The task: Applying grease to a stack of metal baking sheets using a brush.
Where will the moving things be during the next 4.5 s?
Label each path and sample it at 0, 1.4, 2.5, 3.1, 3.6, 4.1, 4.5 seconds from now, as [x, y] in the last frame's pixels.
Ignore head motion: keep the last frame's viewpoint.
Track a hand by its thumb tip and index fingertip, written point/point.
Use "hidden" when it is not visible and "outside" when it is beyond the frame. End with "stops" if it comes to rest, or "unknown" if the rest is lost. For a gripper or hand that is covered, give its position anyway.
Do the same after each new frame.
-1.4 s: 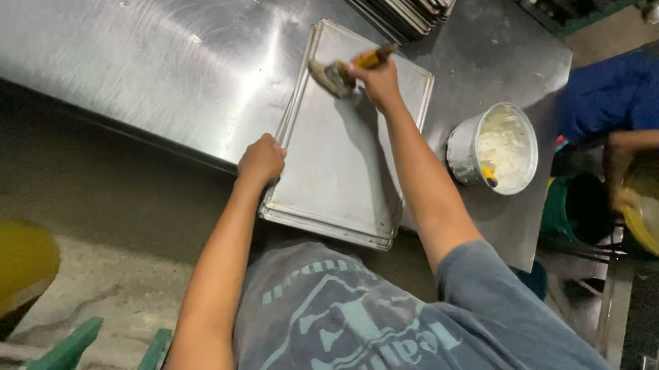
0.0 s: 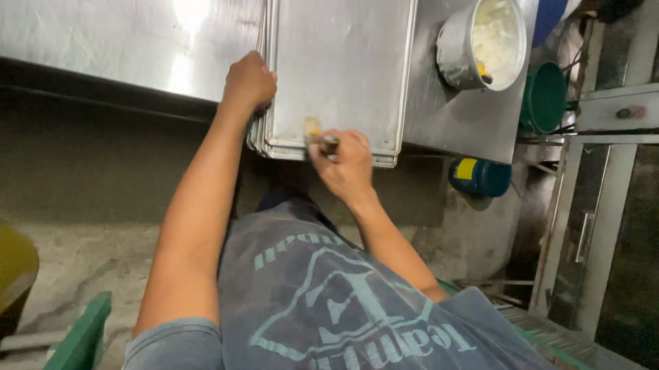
yellow and black handled brush: [322, 140] hidden [515, 50] [543, 25] [358, 84] [358, 156] [379, 8]
left hand: [273, 74]/[263, 71] [266, 66]/[257, 72] [278, 70]/[269, 69] [274, 79]/[263, 80] [302, 83]/[295, 82] [309, 86]/[303, 83] [311, 84]/[303, 84]
right hand: [313, 147]/[320, 144] outside [505, 46]/[508, 46] [527, 25]/[545, 18] [359, 91]/[359, 80] [363, 161]/[363, 153] [382, 17]/[385, 8]

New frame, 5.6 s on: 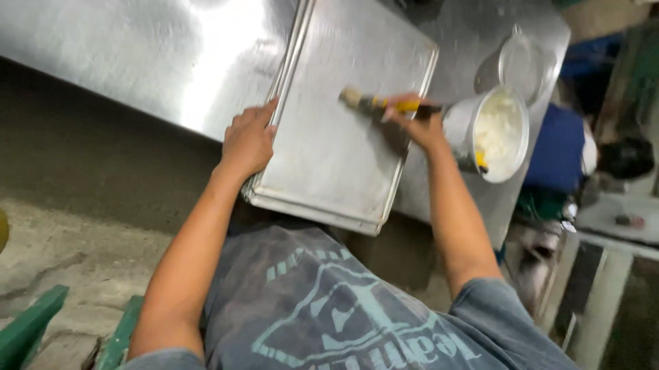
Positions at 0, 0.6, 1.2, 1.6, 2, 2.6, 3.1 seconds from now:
yellow and black handled brush: [389, 104] [365, 162] [438, 105] [419, 83] [360, 186] [298, 132] hidden
left hand: [272, 131]/[274, 99] [274, 125]/[273, 95] [274, 125]/[276, 97] [256, 118]/[257, 81] [258, 109]/[266, 82] [243, 109]/[247, 82] [235, 110]/[237, 86]
right hand: [387, 112]/[393, 103] [363, 168]/[367, 159] [434, 109]/[440, 99] [407, 83]/[422, 85] [355, 193]/[362, 189] [289, 135]/[293, 127] [295, 60]/[294, 53]

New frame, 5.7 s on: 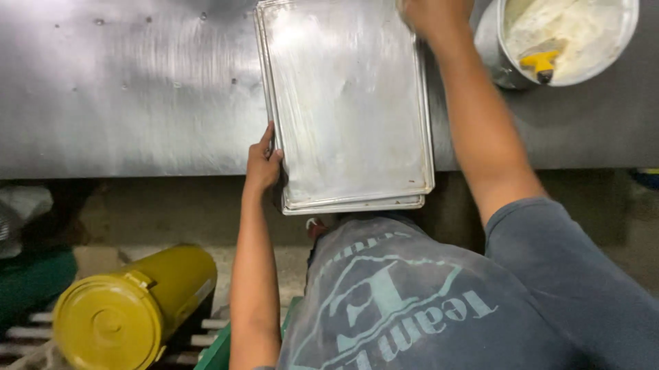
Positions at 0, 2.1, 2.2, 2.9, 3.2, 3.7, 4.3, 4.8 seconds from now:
yellow and black handled brush: hidden [304, 76] [304, 75] [311, 217] [321, 200] [334, 102] [336, 125] [349, 186]
left hand: [280, 154]/[271, 121] [278, 160]/[267, 130] [279, 161]/[267, 131] [280, 155]/[268, 125] [289, 162]/[279, 132] [298, 169]/[289, 139] [306, 147]/[295, 120] [303, 133]/[287, 106]
right hand: [395, 14]/[412, 19] [297, 88]/[291, 81] [297, 94]/[291, 87] [317, 224]/[312, 216] [328, 211]/[322, 203] [337, 112]/[333, 100] [340, 133]/[341, 129] [350, 195]/[349, 185]

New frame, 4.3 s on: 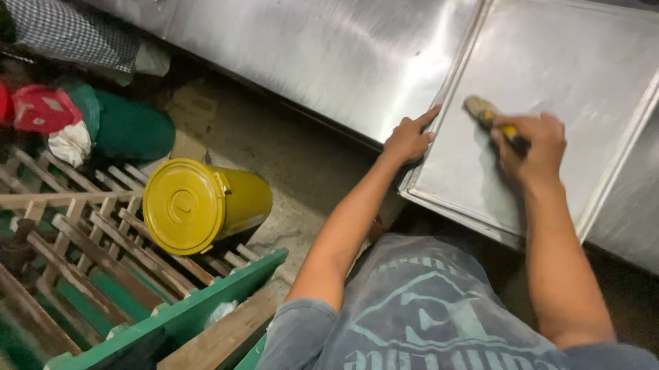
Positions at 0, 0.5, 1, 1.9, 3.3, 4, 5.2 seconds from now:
yellow and black handled brush: [497, 124] [477, 186] [482, 174] [482, 173] [484, 169] [481, 169] [468, 159]
left hand: [433, 136]/[438, 105] [438, 121]/[440, 89] [438, 118]/[444, 84] [435, 114]/[441, 83] [437, 112]/[442, 82] [438, 117]/[446, 86] [419, 115]/[422, 96]
right hand: [496, 134]/[500, 131] [472, 195]/[476, 186] [474, 185]/[477, 172] [472, 181]/[475, 169] [475, 177]/[477, 166] [474, 177]/[477, 167] [465, 168]/[472, 161]

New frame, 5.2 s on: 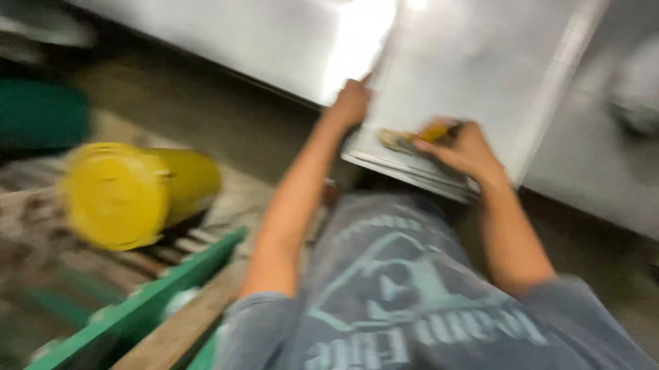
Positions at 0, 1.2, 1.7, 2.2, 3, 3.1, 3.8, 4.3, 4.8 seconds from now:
yellow and black handled brush: [420, 137] [397, 160] [390, 159] [384, 150] [409, 54] [429, 20] [413, 73] [421, 32] [394, 139]
left hand: [369, 93]/[371, 72] [363, 111]/[366, 82] [359, 107]/[364, 79] [356, 107]/[359, 80] [346, 104]/[351, 78] [354, 109]/[359, 82] [358, 94]/[360, 63] [354, 93]/[359, 64] [352, 93]/[356, 61]
right hand: [418, 146]/[424, 139] [392, 167]/[395, 158] [387, 168]/[388, 157] [380, 158]/[383, 148] [415, 64]/[409, 55] [424, 26]/[429, 15] [412, 85]/[408, 74] [412, 40]/[421, 34] [393, 149]/[396, 141]

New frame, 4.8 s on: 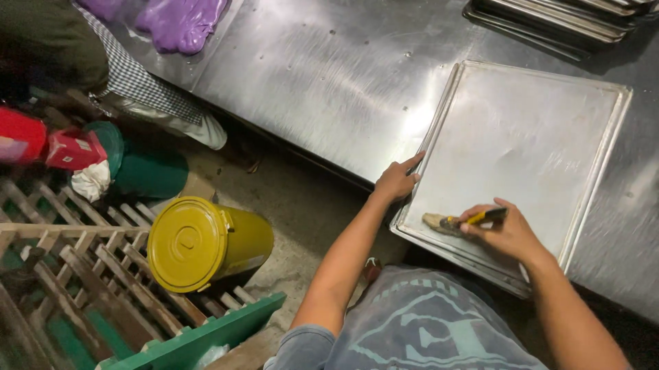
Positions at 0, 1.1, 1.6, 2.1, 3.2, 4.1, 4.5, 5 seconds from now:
yellow and black handled brush: [463, 220] [477, 202] [480, 196] [487, 128] [489, 125] [476, 219] [471, 226] [491, 81]
left hand: [419, 177]/[423, 151] [424, 178]/[427, 153] [424, 185]/[428, 161] [425, 181]/[428, 156] [429, 192]/[430, 168] [432, 192]/[433, 166] [426, 190]/[427, 164] [422, 192]/[422, 166]
right hand: [463, 229]/[466, 222] [474, 208]/[479, 202] [480, 203]/[480, 196] [482, 135]/[486, 127] [486, 130]/[488, 122] [472, 224]/[474, 215] [471, 235]/[473, 226] [484, 86]/[488, 77]

